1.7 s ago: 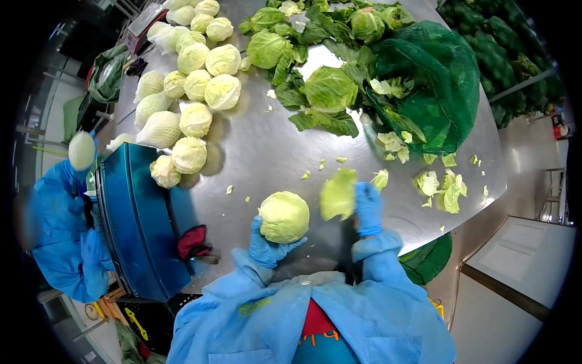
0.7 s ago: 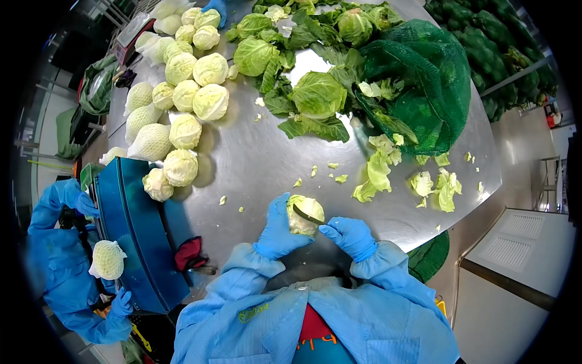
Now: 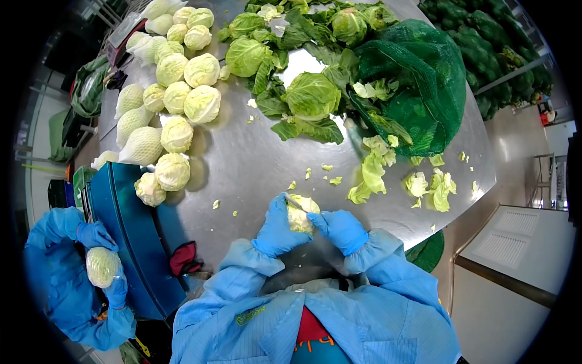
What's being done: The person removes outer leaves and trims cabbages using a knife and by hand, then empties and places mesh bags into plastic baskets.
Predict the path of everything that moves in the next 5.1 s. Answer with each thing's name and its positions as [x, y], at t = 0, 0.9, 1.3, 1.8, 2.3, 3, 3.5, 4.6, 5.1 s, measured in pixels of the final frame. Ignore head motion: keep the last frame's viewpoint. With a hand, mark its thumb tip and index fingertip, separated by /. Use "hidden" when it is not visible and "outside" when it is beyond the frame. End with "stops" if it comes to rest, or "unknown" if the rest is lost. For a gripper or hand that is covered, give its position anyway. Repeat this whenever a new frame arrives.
pale peeled cabbage: [301, 214] [298, 213] [299, 217] [296, 218] [303, 220] [272, 238] [267, 237] [263, 221] [260, 218]
wooden-handled knife: [314, 217] [298, 199] [319, 201] [330, 180] [329, 196] hidden hidden hidden [323, 183]
left hand: [307, 235]/[286, 195] [319, 227]/[307, 206] [313, 226]/[294, 201] [310, 229]/[285, 200] [306, 235]/[295, 212] [288, 251]/[274, 222] [257, 240]/[264, 227] [277, 229]/[248, 210] [263, 221]/[247, 207]
right hand: [309, 220]/[322, 226] [306, 212]/[305, 196] [307, 203]/[308, 197] [317, 194]/[314, 193] [321, 205]/[321, 206] [307, 238]/[312, 207] [289, 238]/[288, 223] [281, 225]/[288, 211] [311, 195]/[316, 193]

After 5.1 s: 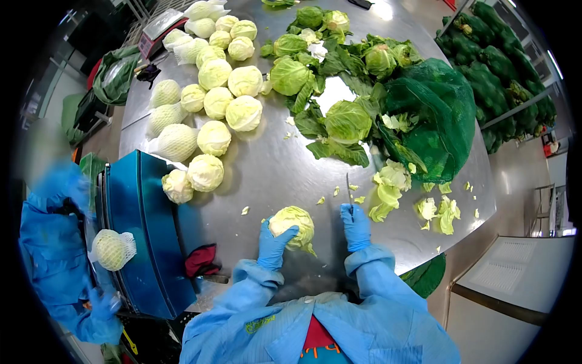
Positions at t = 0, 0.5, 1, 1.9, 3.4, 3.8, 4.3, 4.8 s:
pale peeled cabbage: [292, 227] [298, 226] [304, 223] [302, 224] [308, 208] [290, 208] [254, 220] [233, 221]
wooden-handled knife: [350, 200] [321, 215] hidden hidden [319, 218] [358, 196] [328, 217] [311, 230]
light green cabbage leaf: hidden hidden hidden [324, 248] [357, 236] stops
left hand: [297, 229]/[279, 216] [308, 230]/[287, 214] [289, 219]/[297, 209] [312, 245]/[293, 205] [323, 221]/[291, 193] [280, 204]/[282, 195] [237, 202]/[271, 190] [213, 196]/[249, 177]
right hand: [339, 210]/[342, 209] [318, 223]/[324, 218] [353, 217]/[355, 193] [319, 233]/[321, 211] [324, 227]/[335, 229] [357, 183]/[346, 196] [317, 215]/[307, 214] [298, 230]/[294, 232]

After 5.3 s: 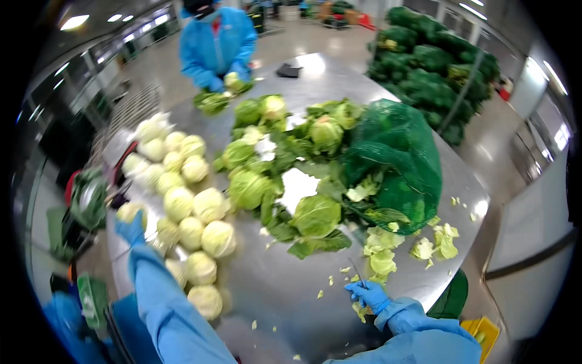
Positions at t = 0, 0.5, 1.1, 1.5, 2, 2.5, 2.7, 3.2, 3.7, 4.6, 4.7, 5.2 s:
pale peeled cabbage: [131, 216] [142, 217] [160, 215] stops
wooden-handled knife: [362, 282] [360, 283] [340, 283] stops
round green cabbage: [316, 216] [316, 216] [319, 214] [284, 167] stops
leafy green cabbage: hidden hidden hidden hidden hidden [385, 189] [382, 192] [375, 191] [277, 239] [267, 235] stops
leafy green cabbage: hidden hidden hidden hidden hidden hidden hidden hidden [381, 251] [331, 248] [326, 248] [297, 244]
green mesh bag: [394, 161] [394, 161] [396, 160] [393, 157] [394, 155] [399, 164] [397, 163] [387, 161] [404, 164] [384, 170] [390, 166] [522, 192]
left hand: [137, 211]/[123, 208] [150, 215]/[133, 211] [331, 246]/[331, 207] [300, 182]/[293, 152] [374, 200]/[378, 189] [394, 193]/[377, 170] [393, 198]/[376, 172] [382, 189]/[366, 177] [269, 235]/[261, 227] [349, 182]/[340, 168] [357, 157]/[356, 149] [481, 171]/[484, 164]
right hand: [353, 287]/[349, 288] [349, 286]/[346, 288] [381, 191]/[381, 184] [388, 136]/[390, 136] [383, 143]/[386, 135] [396, 139]/[401, 133] [401, 136]/[406, 131] [404, 137]/[406, 137] [401, 239]/[386, 228] [408, 161]/[413, 159] [423, 153]/[419, 157] [565, 150]/[559, 149]

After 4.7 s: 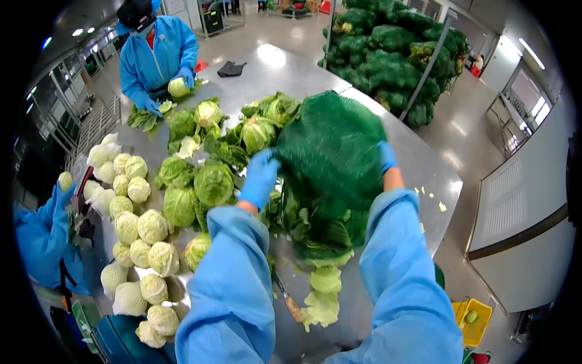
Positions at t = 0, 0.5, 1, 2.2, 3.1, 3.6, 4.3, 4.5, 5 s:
leafy green cabbage: [264, 260] [236, 259] [236, 259] [236, 259] [236, 259] hidden hidden hidden hidden
green mesh bag: [329, 164] [498, 192] [481, 271] [473, 289] [484, 296] [541, 271] outside outside outside
left hand: [276, 164]/[278, 154] [434, 172]/[438, 161] [439, 260]/[436, 256] [439, 280]/[429, 267] [525, 233]/[527, 223] unknown
right hand: [375, 142]/[372, 147] [555, 133]/[547, 131] [493, 284]/[494, 274] [510, 260]/[506, 258] [467, 288]/[464, 279] unknown

